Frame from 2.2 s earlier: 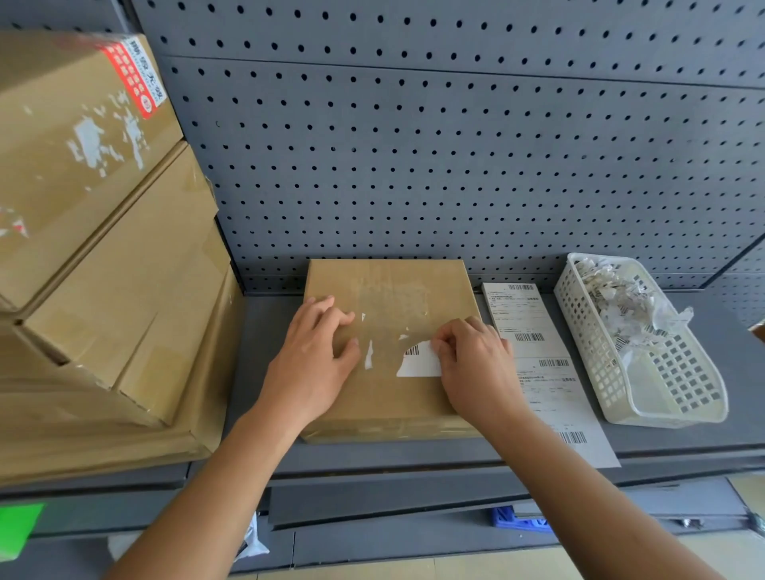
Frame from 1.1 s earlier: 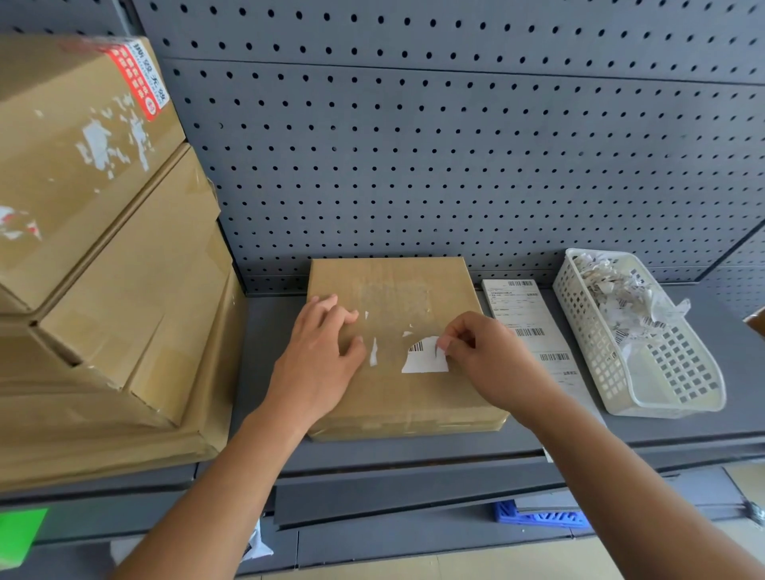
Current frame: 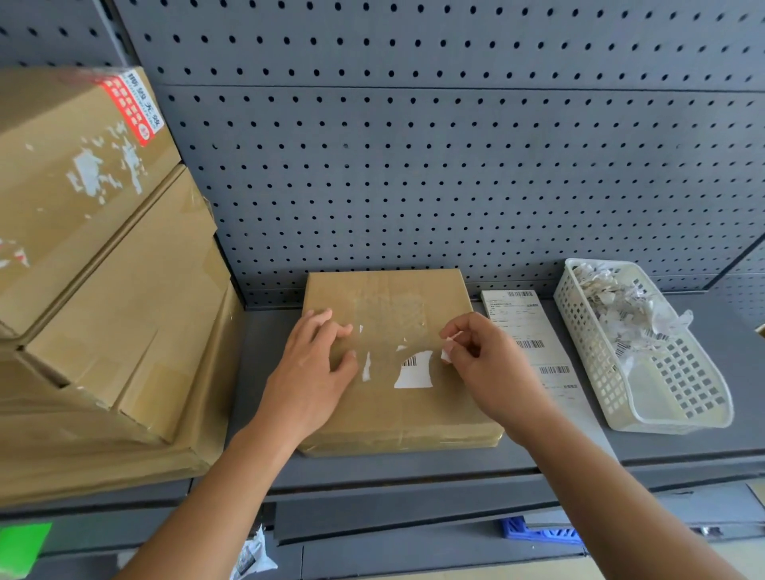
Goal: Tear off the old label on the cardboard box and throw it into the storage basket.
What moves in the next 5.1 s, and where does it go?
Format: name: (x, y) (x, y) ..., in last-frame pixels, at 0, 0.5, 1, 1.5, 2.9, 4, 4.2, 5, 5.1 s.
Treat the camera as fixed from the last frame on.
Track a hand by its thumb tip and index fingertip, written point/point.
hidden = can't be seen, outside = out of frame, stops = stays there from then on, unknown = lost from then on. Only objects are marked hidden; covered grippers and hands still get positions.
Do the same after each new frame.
small torn white label piece: (447, 353) (556, 322) (649, 295) (664, 291) hidden hidden hidden hidden hidden
left hand: (351, 347)/(350, 324) (352, 351)/(354, 327) (356, 352)/(365, 334) (356, 350)/(365, 333) (353, 349)/(354, 329) stops
right hand: (451, 340)/(442, 339) (640, 282)/(633, 278) (658, 301)/(639, 290) (659, 285)/(647, 273) (414, 373)/(398, 383) (406, 375)/(397, 376) (413, 364)/(422, 371) (407, 371)/(407, 372) (409, 373)/(407, 372)

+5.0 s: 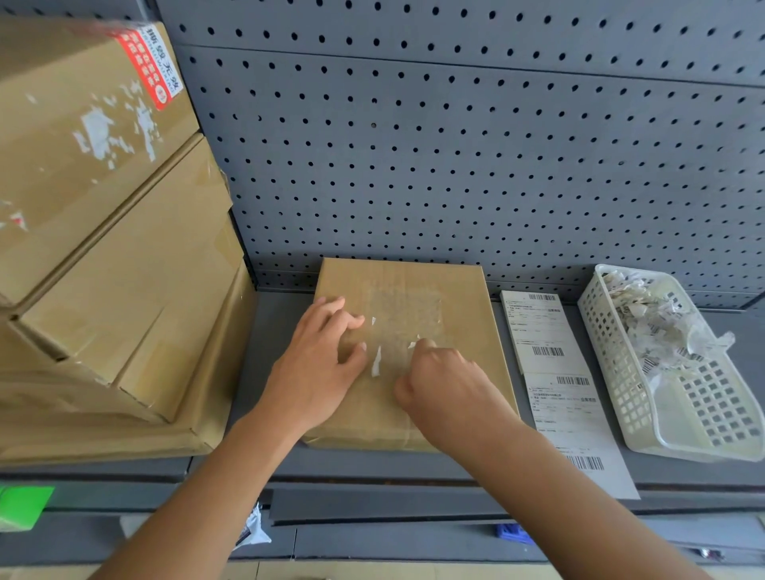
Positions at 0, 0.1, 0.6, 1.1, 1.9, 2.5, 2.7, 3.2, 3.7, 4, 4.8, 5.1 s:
torn label piece with barcode: (416, 365) (416, 365) (415, 366) (418, 366) (440, 347) (528, 304) (643, 299) (707, 334) (693, 340) (701, 330) hidden hidden
right hand: (418, 371)/(419, 372) (420, 373)/(419, 373) (421, 364)/(430, 373) (423, 359)/(433, 371) (448, 335)/(451, 344) (544, 302)/(546, 303) (645, 300)/(647, 301) (692, 320)/(684, 319) (692, 329)/(673, 336) (703, 322)/(692, 306) (402, 361)/(399, 361) (379, 372)/(387, 368)

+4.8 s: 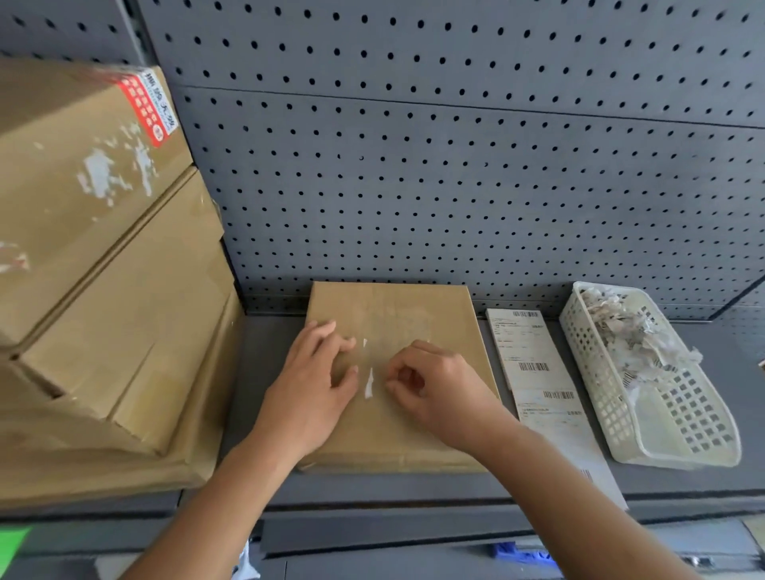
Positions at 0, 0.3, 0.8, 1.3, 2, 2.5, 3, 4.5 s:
right hand: (394, 382)/(391, 382) (371, 394)/(379, 390) (373, 385)/(382, 386) (363, 395)/(376, 388) (370, 385)/(381, 384) (366, 389)/(377, 386) (371, 381)/(382, 382) (368, 374)/(371, 381)

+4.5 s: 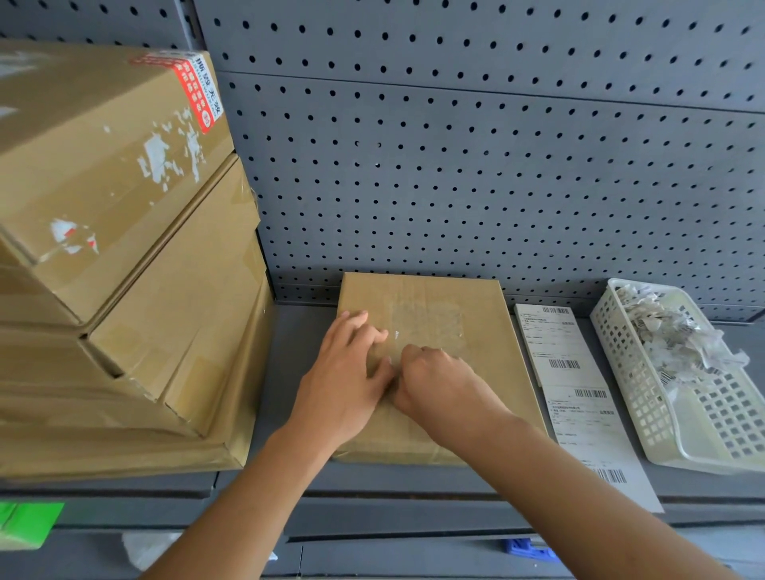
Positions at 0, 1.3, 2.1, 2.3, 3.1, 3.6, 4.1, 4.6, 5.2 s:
right hand: (403, 365)/(406, 372) (405, 376)/(407, 386) (414, 356)/(420, 362) (399, 379)/(406, 375) (398, 368)/(405, 378) (408, 379)/(405, 377) (403, 368)/(408, 374) (403, 371)/(404, 368) (436, 313)/(435, 319)

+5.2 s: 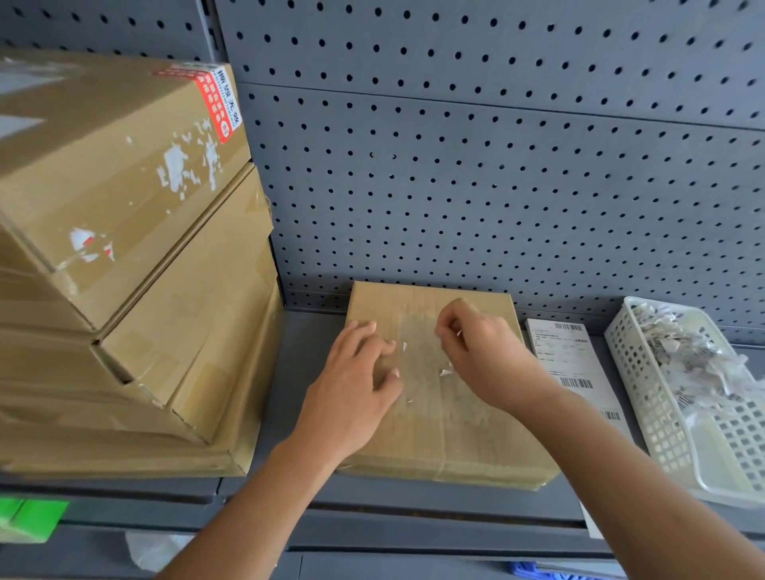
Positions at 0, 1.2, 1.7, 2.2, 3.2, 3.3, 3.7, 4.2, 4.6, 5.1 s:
right hand: (445, 327)/(444, 333) (750, 389)/(728, 400) outside (603, 373)/(576, 370) (465, 366)/(449, 371) (462, 369)/(446, 372) (463, 370)/(447, 376) (458, 377)/(447, 373) (450, 367)/(452, 374) (451, 369)/(449, 370)

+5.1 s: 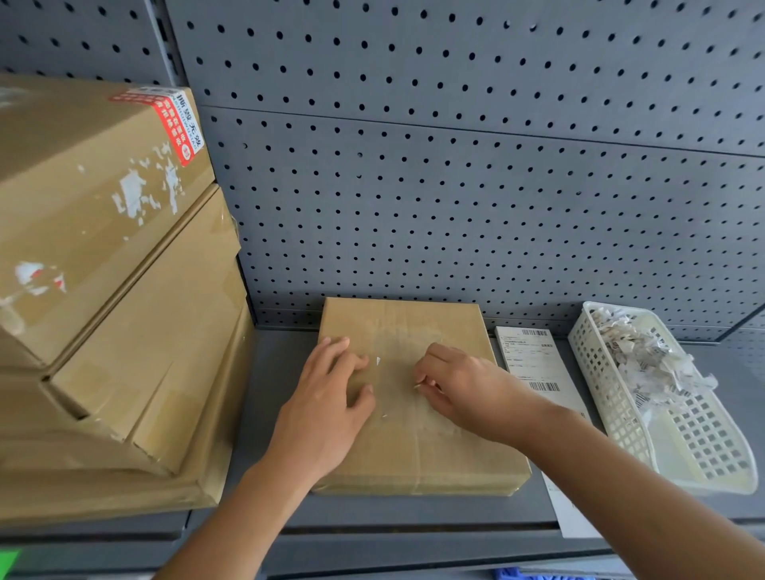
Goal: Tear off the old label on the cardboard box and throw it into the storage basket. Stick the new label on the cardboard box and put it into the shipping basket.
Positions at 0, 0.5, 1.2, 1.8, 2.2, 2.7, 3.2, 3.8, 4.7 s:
tiny white label fleck: (417, 385) (416, 386) (469, 362) (701, 377) hidden hidden hidden hidden hidden
long new barcode shipping label: (552, 397) (552, 397) (552, 397) (552, 397) (552, 397) (552, 397) (581, 420) (555, 440) (588, 426)
left hand: (370, 380)/(369, 354) (370, 380)/(369, 353) (368, 380)/(368, 358) (368, 385)/(368, 360) (368, 384)/(371, 361) (369, 384)/(374, 361) (371, 382)/(371, 354) (373, 379)/(375, 361) (545, 419)/(538, 393)
right hand: (423, 381)/(422, 382) (424, 378)/(427, 376) (473, 364)/(483, 366) (700, 364)/(681, 379) (699, 381)/(697, 399) (699, 374)/(678, 366) (547, 464)/(565, 426) (545, 454)/(560, 419) (585, 407)/(578, 385)

